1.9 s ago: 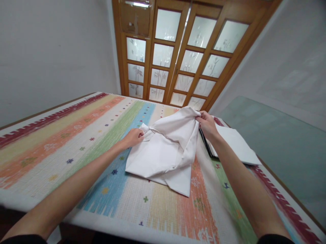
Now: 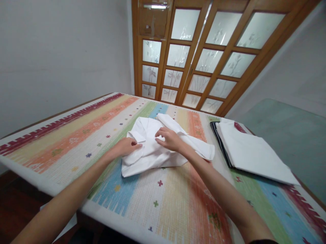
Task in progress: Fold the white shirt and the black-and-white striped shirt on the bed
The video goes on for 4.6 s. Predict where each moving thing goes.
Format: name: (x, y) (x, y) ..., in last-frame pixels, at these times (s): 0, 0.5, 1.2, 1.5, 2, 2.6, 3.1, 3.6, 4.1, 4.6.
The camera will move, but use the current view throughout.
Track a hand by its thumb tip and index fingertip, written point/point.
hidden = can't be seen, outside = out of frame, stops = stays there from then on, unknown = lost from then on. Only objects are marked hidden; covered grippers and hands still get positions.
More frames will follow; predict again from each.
white shirt: (155, 146) (156, 152) (158, 153) (159, 154) (156, 150) (158, 152) (163, 154) (165, 134) (164, 152) (163, 152)
left hand: (141, 145)/(136, 149) (148, 144)/(150, 137) (152, 141)/(155, 142) (151, 141)/(154, 142) (148, 140)/(149, 142) (153, 144)/(156, 144) (171, 144)/(169, 143) (143, 115)/(149, 109) (158, 139)/(160, 129) (161, 141)/(158, 144)
right hand: (158, 140)/(157, 139) (146, 139)/(150, 143) (154, 140)/(155, 146) (154, 141)/(153, 147) (158, 135)/(159, 140) (157, 127)/(157, 133) (172, 139)/(168, 138) (211, 138)/(208, 140) (161, 143)/(164, 145) (165, 138)/(166, 145)

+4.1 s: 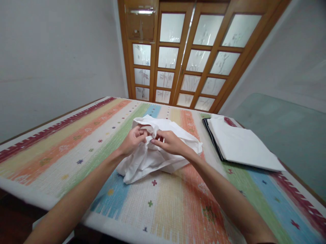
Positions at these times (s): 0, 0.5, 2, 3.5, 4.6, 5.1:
white shirt: (154, 150) (154, 151) (156, 152) (155, 153) (153, 148) (163, 128)
left hand: (147, 138)/(149, 129) (151, 140)/(149, 144) (150, 142)/(150, 145) (148, 141)/(149, 147) (154, 134)/(149, 133) (132, 103)/(133, 109)
right hand: (151, 142)/(155, 144) (155, 136)/(157, 144) (150, 143)/(155, 147) (151, 142)/(153, 145) (176, 123)/(175, 126) (214, 110)/(211, 114)

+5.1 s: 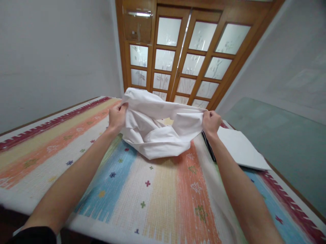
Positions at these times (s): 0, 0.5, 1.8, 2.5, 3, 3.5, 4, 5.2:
white shirt: (158, 129) (153, 133) (152, 156) (152, 159) (154, 159) (154, 160) (155, 161) (157, 152)
right hand: (207, 112)/(204, 116) (206, 91)/(209, 98) (158, 138)/(159, 147) (155, 145)/(159, 150) (153, 144)/(161, 149) (154, 144)/(160, 151) (153, 143)/(159, 148) (182, 123)/(182, 126)

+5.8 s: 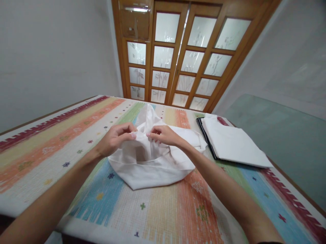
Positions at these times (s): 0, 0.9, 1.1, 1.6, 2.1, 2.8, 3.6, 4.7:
white shirt: (151, 155) (153, 151) (153, 151) (155, 154) (155, 155) (154, 157) (160, 143) (161, 147)
left hand: (135, 136)/(132, 140) (142, 143)/(140, 133) (142, 140)/(143, 131) (156, 143)/(153, 146) (155, 146)/(156, 147) (157, 151)/(159, 151) (136, 121)/(137, 118) (153, 147)/(150, 147)
right hand: (147, 135)/(151, 139) (155, 132)/(155, 134) (157, 135)/(159, 137) (156, 141)/(160, 143) (153, 145)/(157, 147) (155, 147)/(157, 148) (174, 98)/(176, 104) (155, 146)/(157, 153)

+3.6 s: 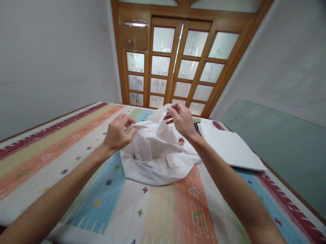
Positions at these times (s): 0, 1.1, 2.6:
left hand: (134, 127)/(135, 125) (150, 152)/(148, 152) (132, 152)/(132, 147)
right hand: (168, 107)/(171, 111) (152, 151)/(154, 158) (186, 134)/(185, 137)

